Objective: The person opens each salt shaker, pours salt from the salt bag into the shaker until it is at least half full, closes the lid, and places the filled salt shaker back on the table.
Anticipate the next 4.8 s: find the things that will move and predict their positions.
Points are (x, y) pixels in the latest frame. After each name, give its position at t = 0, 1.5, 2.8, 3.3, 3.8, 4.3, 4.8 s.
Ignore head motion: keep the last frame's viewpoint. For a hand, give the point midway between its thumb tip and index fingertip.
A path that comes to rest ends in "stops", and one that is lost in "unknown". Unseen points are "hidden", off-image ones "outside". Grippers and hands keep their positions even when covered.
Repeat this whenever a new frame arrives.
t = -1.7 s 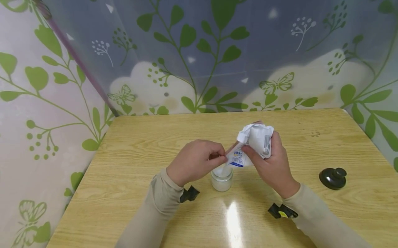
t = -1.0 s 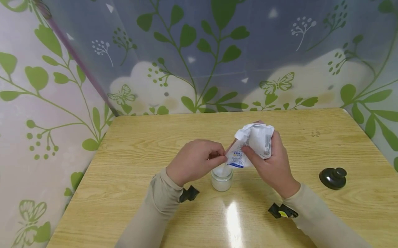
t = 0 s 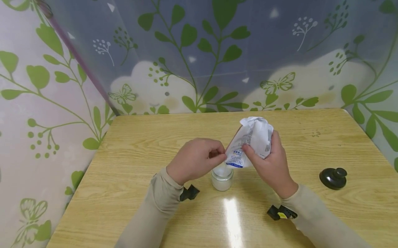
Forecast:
white salt bag with blue label: (251, 141) (251, 142) (244, 133) (229, 132) (235, 145) (249, 156) (262, 158)
left hand: (225, 156) (226, 160) (212, 130) (209, 128) (219, 136) (227, 147) (233, 148)
right hand: (249, 139) (246, 136) (240, 141) (257, 138) (241, 131) (252, 143) (268, 147)

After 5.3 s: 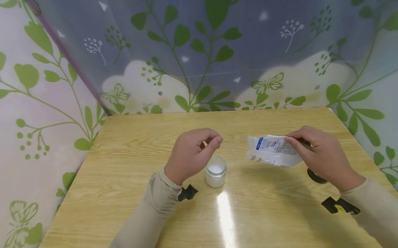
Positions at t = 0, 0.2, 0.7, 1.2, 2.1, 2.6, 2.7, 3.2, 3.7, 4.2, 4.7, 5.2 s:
white salt bag with blue label: (275, 150) (284, 146) (290, 141) (287, 148) (287, 151) stops
black salt shaker lid: (317, 176) (317, 176) (317, 176) (317, 176) (317, 176) (321, 173) (322, 173) (330, 179) (267, 175) (220, 159) (216, 165) (217, 163)
left hand: (220, 141) (218, 144) (217, 145) (217, 146) (221, 149) (218, 164) (217, 165) (216, 166) (218, 166) stops
right hand: (281, 141) (289, 137) (298, 134) (291, 142) (298, 145) (314, 164) (314, 167) (329, 172) (268, 161) (228, 156) (221, 159) (218, 159)

